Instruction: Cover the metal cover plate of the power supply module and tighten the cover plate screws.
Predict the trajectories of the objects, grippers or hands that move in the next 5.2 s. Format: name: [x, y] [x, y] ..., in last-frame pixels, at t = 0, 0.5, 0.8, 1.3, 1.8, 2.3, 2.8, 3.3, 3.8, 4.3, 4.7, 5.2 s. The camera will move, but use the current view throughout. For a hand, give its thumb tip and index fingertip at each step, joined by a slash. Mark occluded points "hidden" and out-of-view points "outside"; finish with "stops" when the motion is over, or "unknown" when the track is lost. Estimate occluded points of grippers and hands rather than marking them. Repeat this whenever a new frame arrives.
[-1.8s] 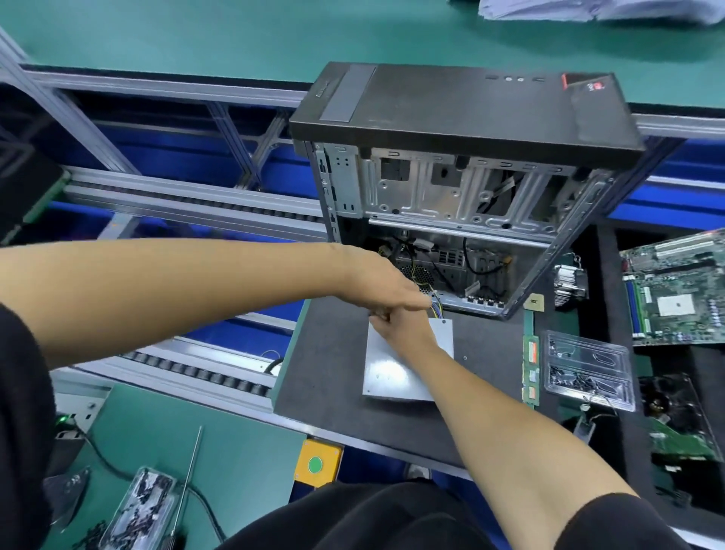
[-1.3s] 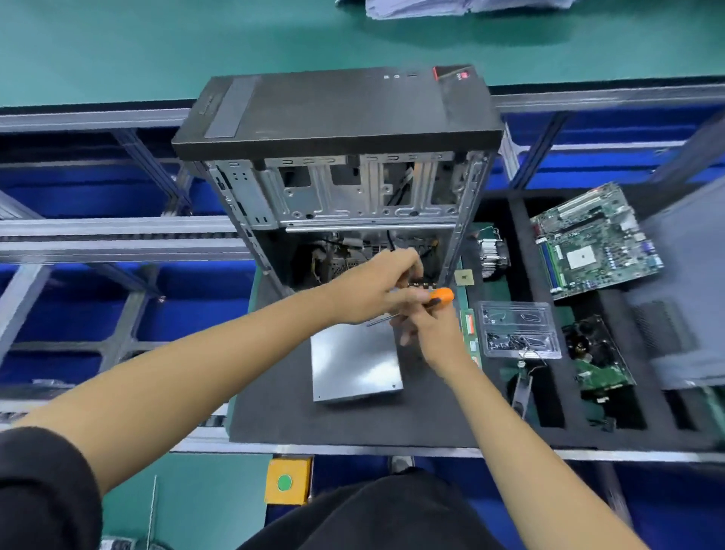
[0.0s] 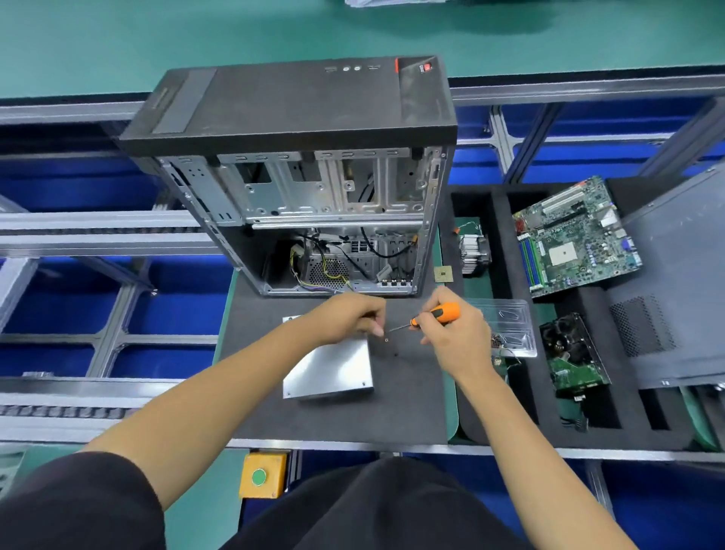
orange-handled screwdriver: [428, 318] [347, 329] [316, 343] [299, 360] [294, 359] [289, 362] [280, 365] [276, 369] [268, 368] [267, 366] [262, 374] [257, 387]
small screw: [385, 338] [321, 355] [303, 369] [295, 390] [290, 382] [293, 382] [293, 385] [288, 389] [286, 391] stops
left hand: [379, 333]/[374, 330] [321, 362]/[316, 355] [304, 376]/[297, 371] [294, 387]/[288, 387] [290, 390]/[287, 389] [291, 390]/[290, 389] [294, 396]/[289, 388] [291, 396]/[288, 392] stops
right hand: [423, 317]/[428, 317] [342, 332]/[341, 332] [309, 349]/[311, 348] [292, 368]/[296, 366] [288, 366]/[291, 365] [284, 368]/[288, 368] [275, 379]/[278, 377] [270, 383]/[272, 380] [264, 383]/[269, 380] [262, 382]/[262, 368] [263, 386]/[237, 368] [261, 379]/[257, 372]

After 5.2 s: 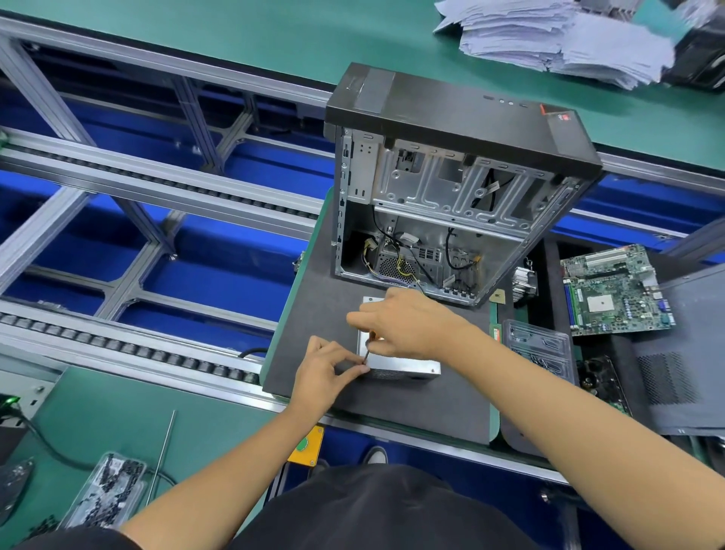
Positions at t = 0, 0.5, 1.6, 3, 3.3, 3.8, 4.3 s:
right hand: [374, 336]/[373, 329] [369, 334]/[364, 328] [370, 346]/[368, 344] [363, 345]/[356, 346] [354, 344]/[356, 332] [351, 340]/[359, 329] [359, 340]/[362, 333]

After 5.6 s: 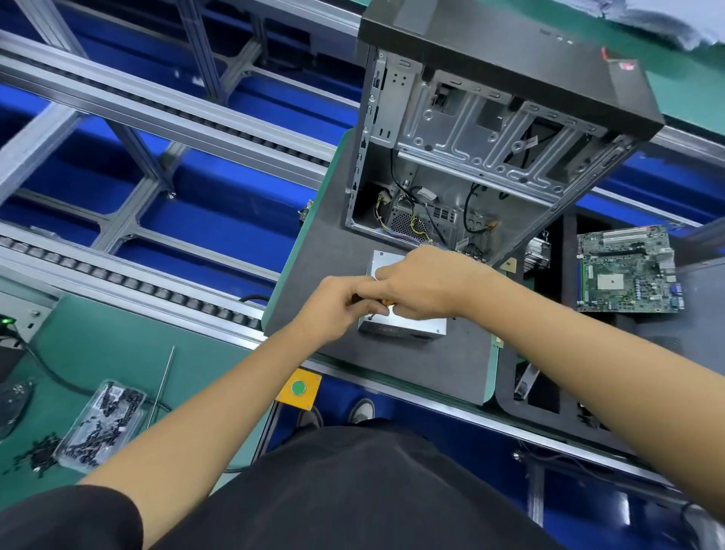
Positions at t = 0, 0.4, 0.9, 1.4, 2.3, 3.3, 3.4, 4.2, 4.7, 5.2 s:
orange-handled screwdriver: [385, 303] [381, 294] [383, 296] [378, 299] [381, 300] [370, 308] [370, 308] [523, 291] [536, 296] [545, 278]
small screw: hidden [452, 319] [452, 319] [452, 319] hidden hidden hidden hidden hidden [487, 294]
left hand: [380, 307]/[385, 307] [387, 309]/[387, 301] [389, 311]/[386, 304] [378, 310]/[383, 308] [376, 312]/[380, 304] [361, 296]/[382, 298] [361, 302]/[378, 300] [464, 325]/[463, 304] [458, 312]/[463, 313] [469, 305]/[469, 300]
right hand: [388, 297]/[375, 293] [380, 292]/[371, 284] [379, 293]/[370, 282] [384, 295]/[372, 289] [374, 298]/[374, 285] [365, 288]/[356, 272] [367, 290]/[361, 271] [527, 282]/[535, 279] [537, 293]/[548, 289] [549, 275]/[555, 270]

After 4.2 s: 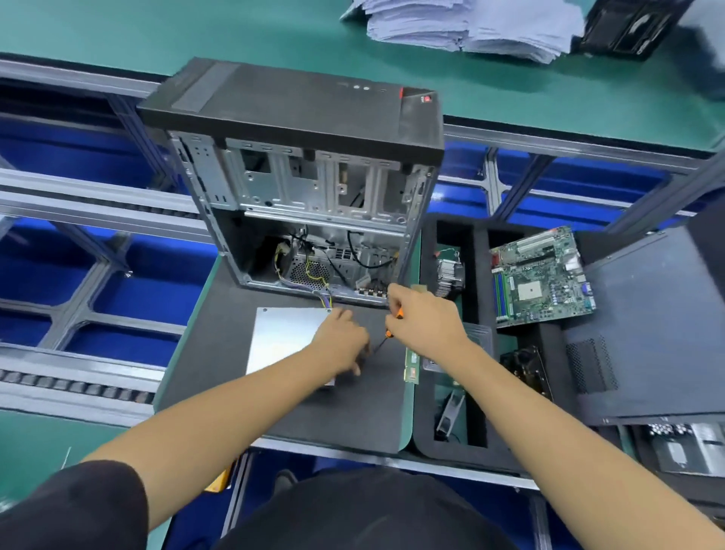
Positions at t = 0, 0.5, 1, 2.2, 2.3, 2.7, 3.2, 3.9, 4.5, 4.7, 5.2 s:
orange-handled screwdriver: [392, 328] [413, 329] [399, 313] [334, 326] [335, 329] [335, 333] [330, 340] [319, 346] [314, 357] [314, 357] [314, 364]
small screw: hidden hidden [359, 337] [314, 357] [315, 358] [324, 372] [327, 380] [325, 380] [326, 381] hidden hidden
left hand: [360, 370]/[362, 346] [362, 355]/[370, 355] [354, 349]/[348, 345] [314, 367]/[311, 358] [313, 367]/[314, 359] [321, 379]/[322, 373] [329, 383]/[323, 380] [328, 382]/[322, 378] [330, 383]/[324, 380] [331, 383]/[321, 378] [325, 382]/[325, 379]
right hand: [395, 318]/[400, 314] [415, 325]/[424, 320] [403, 309]/[408, 303] [334, 324]/[341, 315] [332, 327]/[339, 319] [331, 337]/[336, 329] [328, 343]/[332, 335] [314, 353]/[321, 339] [312, 362]/[309, 353] [304, 357]/[308, 347] [309, 359]/[301, 350]

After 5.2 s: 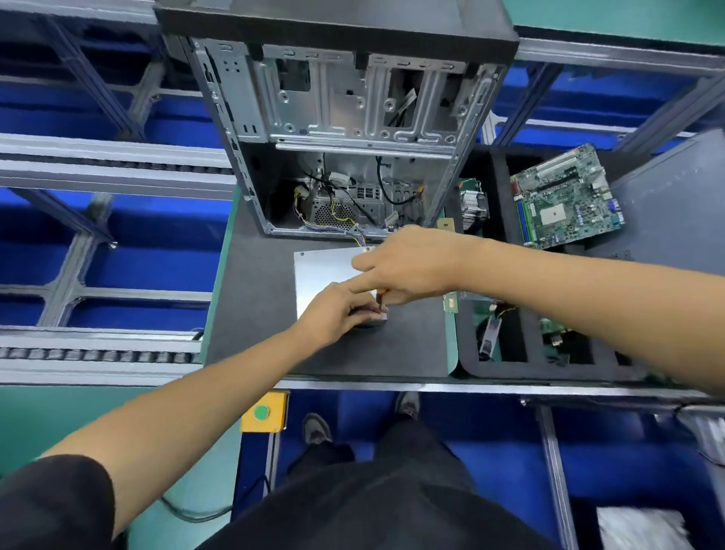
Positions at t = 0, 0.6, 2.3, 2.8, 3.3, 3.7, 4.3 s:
right hand: [376, 290]/[365, 282] [374, 289]/[366, 279] [383, 288]/[382, 283] [386, 285]/[382, 279] [391, 288]/[372, 285] [383, 291]/[376, 285] [383, 290]/[376, 287]

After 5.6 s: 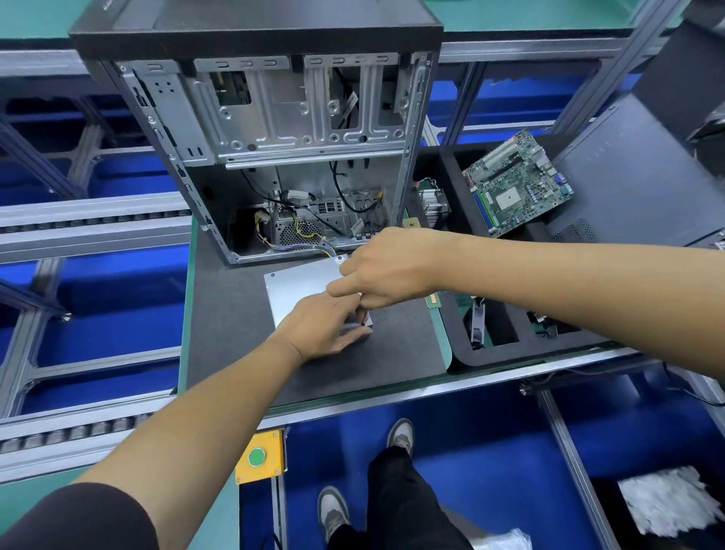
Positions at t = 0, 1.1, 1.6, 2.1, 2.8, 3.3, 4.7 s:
orange-handled screwdriver: [361, 306] [371, 294] [372, 288] [370, 296] [357, 297] [358, 306] [160, 428]
left hand: [367, 329]/[358, 315] [379, 308]/[373, 313] [366, 299]/[376, 295] [368, 307]/[369, 309] [366, 309]/[365, 304] [353, 316]/[360, 314] [178, 436]/[169, 439]
right hand: [359, 294]/[350, 286] [369, 288]/[357, 273] [364, 290]/[349, 276] [363, 302]/[353, 285] [360, 292]/[345, 278] [349, 305]/[342, 286] [288, 482]/[265, 465]

